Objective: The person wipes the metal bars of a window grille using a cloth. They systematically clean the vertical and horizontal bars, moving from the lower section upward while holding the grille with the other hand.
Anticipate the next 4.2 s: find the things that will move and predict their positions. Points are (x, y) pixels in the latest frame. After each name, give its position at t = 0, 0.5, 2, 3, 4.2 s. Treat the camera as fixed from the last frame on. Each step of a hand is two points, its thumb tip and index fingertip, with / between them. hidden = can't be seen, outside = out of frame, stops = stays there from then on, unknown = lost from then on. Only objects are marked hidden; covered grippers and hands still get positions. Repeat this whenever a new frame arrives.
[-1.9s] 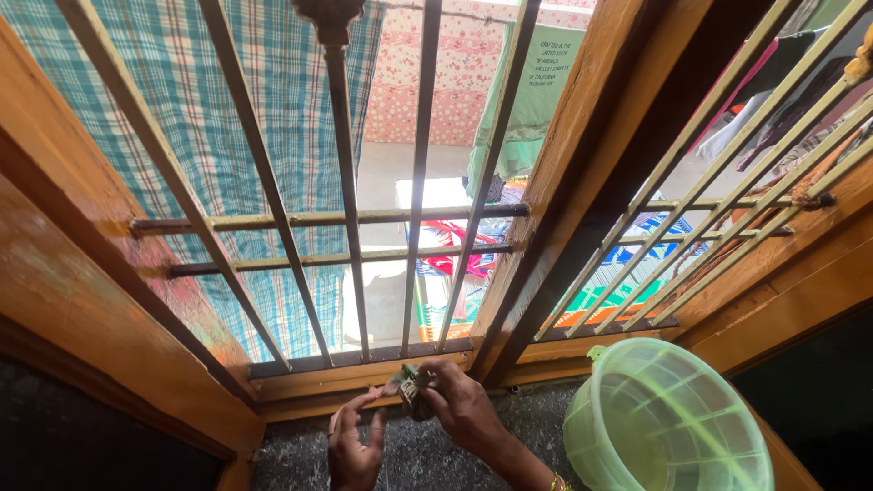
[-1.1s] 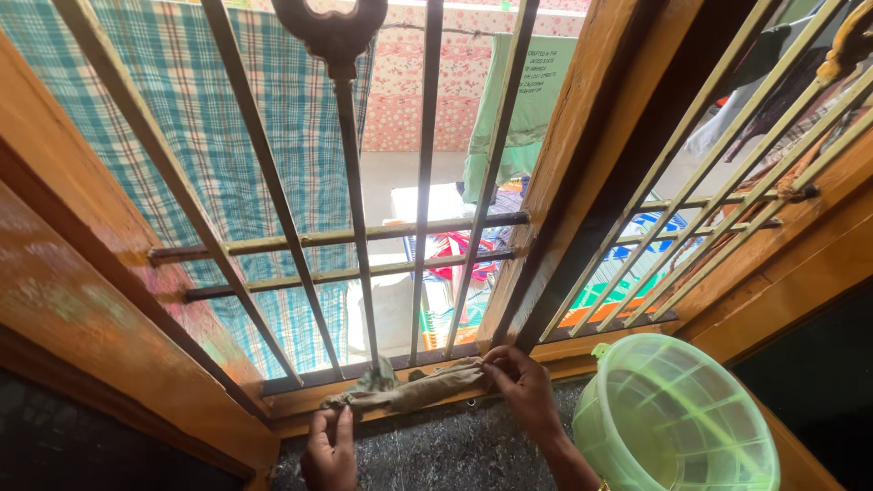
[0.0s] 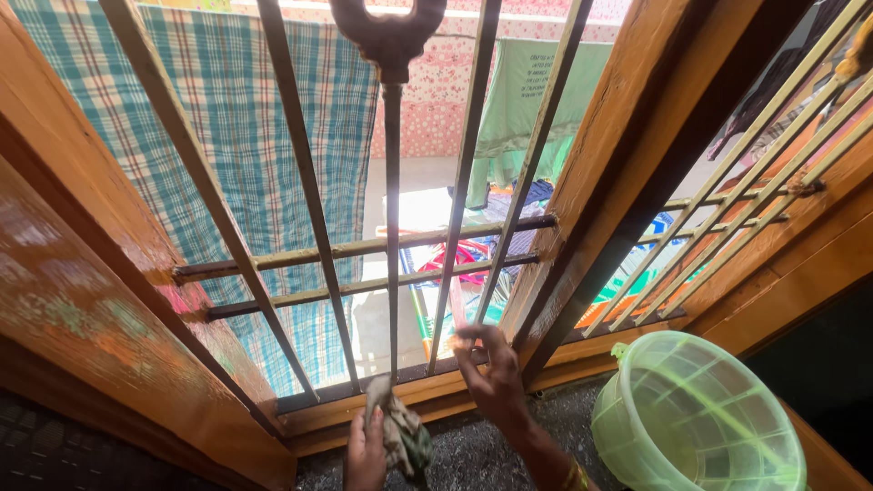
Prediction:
grey-green cleaning cloth: (401, 431) (388, 371) (395, 385) (386, 386) (397, 369)
left hand: (377, 411)/(384, 404) (414, 399)/(386, 366) (418, 401)/(394, 398) (403, 405)/(388, 410) (401, 390)/(399, 385)
right hand: (460, 350)/(461, 335) (471, 324)/(487, 304) (449, 330)/(450, 348) (449, 332)/(449, 347) (435, 337)/(435, 351)

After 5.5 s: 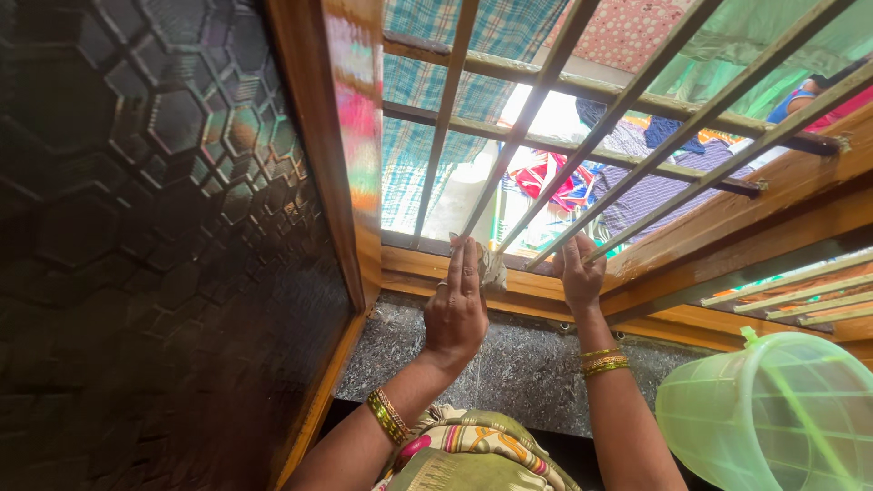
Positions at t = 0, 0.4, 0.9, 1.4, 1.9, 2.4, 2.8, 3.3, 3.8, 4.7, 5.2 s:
grey-green cleaning cloth: (491, 269) (493, 292) (452, 244) (449, 237) (493, 285) (504, 257) (492, 252) (499, 298) (468, 257) (473, 265) (464, 264)
left hand: (469, 285)/(466, 242) (472, 258)/(471, 272) (452, 271)/(444, 231) (450, 254)/(438, 234) (491, 304)/(479, 290) (503, 269)/(495, 247) (486, 277)/(506, 238) (489, 283)/(494, 276) (466, 256)/(461, 244) (471, 260)/(459, 253) (469, 257)/(451, 256)
right hand: (570, 234)/(559, 247) (570, 236)/(559, 246) (574, 238)/(563, 249) (578, 239)/(565, 248) (583, 240)/(573, 250) (583, 243)/(576, 260) stops

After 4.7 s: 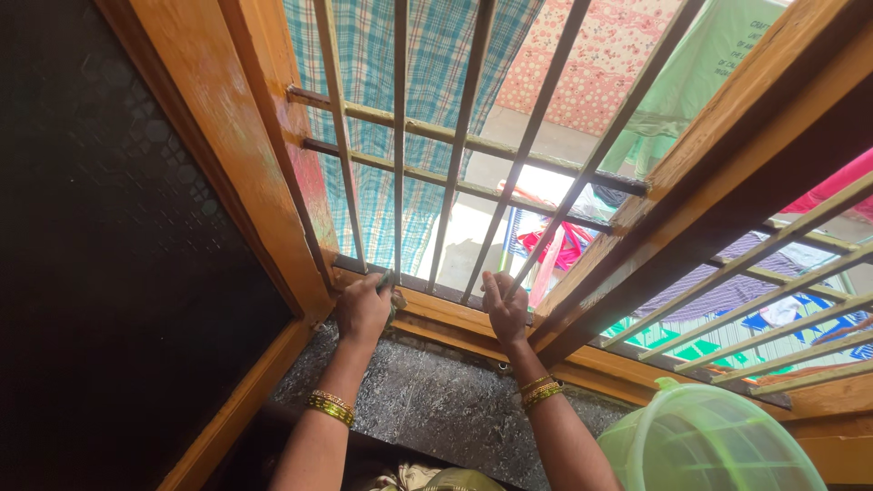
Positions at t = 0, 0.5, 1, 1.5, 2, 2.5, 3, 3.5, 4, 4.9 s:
grey-green cleaning cloth: (391, 291) (384, 289) (338, 263) (348, 256) (350, 260) (349, 260) (378, 284) (384, 269) (397, 294) (389, 291)
left hand: (389, 285)/(381, 279) (387, 283)/(374, 281) (355, 276)/(336, 261) (352, 265)/(349, 249) (353, 271)/(357, 255) (352, 257)/(353, 263) (370, 276)/(370, 265) (388, 277)/(390, 278) (392, 278)/(397, 270) (385, 287)/(391, 273)

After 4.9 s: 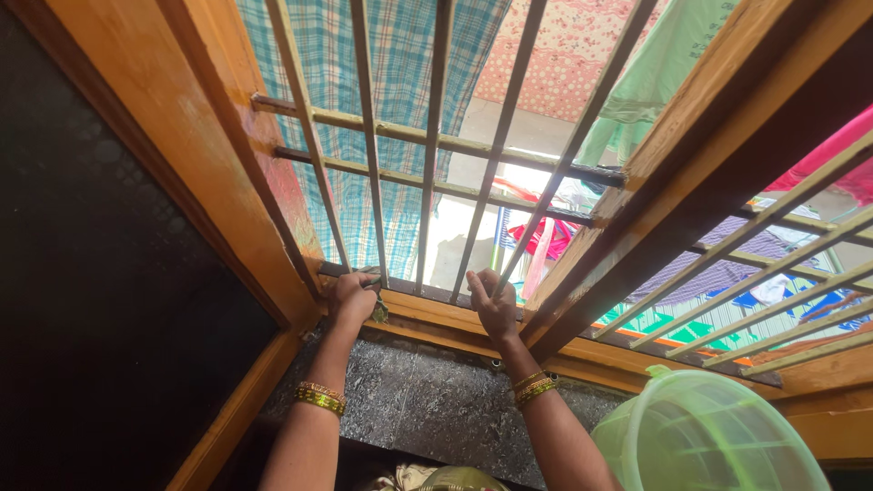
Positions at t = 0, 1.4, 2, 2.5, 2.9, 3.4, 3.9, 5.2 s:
grey-green cleaning cloth: (374, 296) (371, 284) (368, 269) (401, 285) (398, 280) (400, 282) (400, 290) (405, 335)
left hand: (369, 292)/(375, 278) (376, 290)/(380, 281) (371, 283)/(377, 273) (405, 304)/(409, 295) (404, 291)/(407, 290) (403, 299)/(412, 291) (409, 306)/(413, 298) (364, 302)/(377, 304)

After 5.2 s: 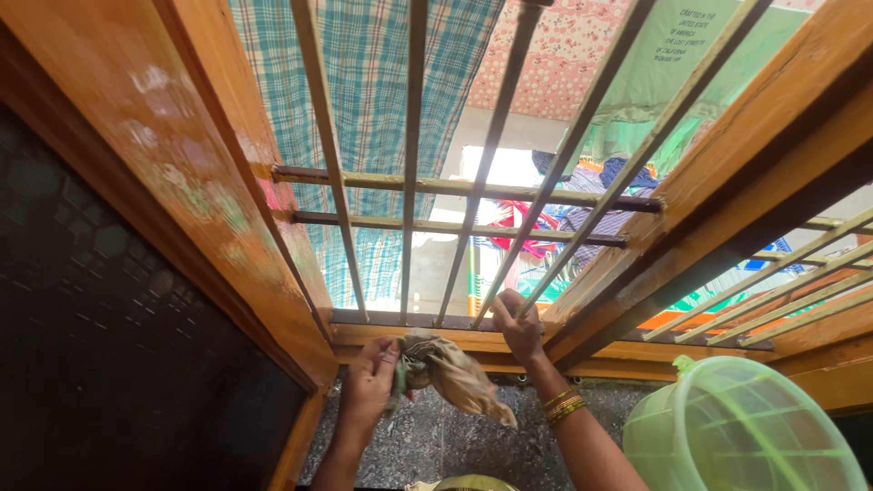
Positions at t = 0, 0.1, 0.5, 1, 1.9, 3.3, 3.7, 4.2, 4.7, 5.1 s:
grey-green cleaning cloth: (443, 372) (424, 365) (392, 360) (380, 292) (346, 245) (359, 300) (361, 312) (399, 231) (403, 263) (406, 273)
left hand: (396, 347)/(406, 345) (390, 349)/(405, 350) (348, 337)/(369, 332) (363, 302)/(339, 271) (364, 245)/(354, 227) (373, 301)/(376, 295) (375, 307)/(384, 310) (419, 241)/(428, 243) (417, 267)/(425, 269) (419, 273)/(425, 277)

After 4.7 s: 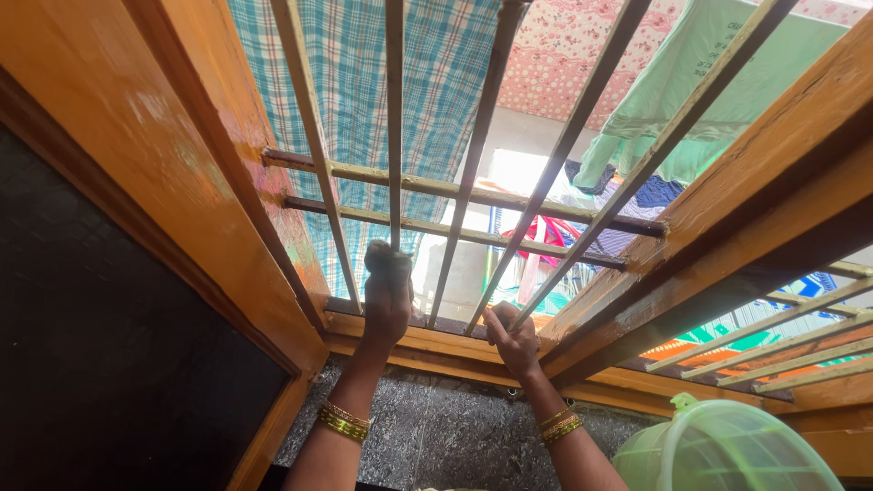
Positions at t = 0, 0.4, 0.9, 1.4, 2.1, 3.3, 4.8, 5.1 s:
grey-green cleaning cloth: (387, 261) (390, 271) (390, 243) (392, 304) (441, 262) (439, 292) (433, 312) (432, 315)
left hand: (401, 266)/(410, 268) (402, 272)/(410, 276) (402, 247)/(406, 243) (403, 306)/(404, 298) (458, 267)/(462, 268) (452, 294)/(457, 291) (446, 316)/(447, 311) (442, 320)/(444, 312)

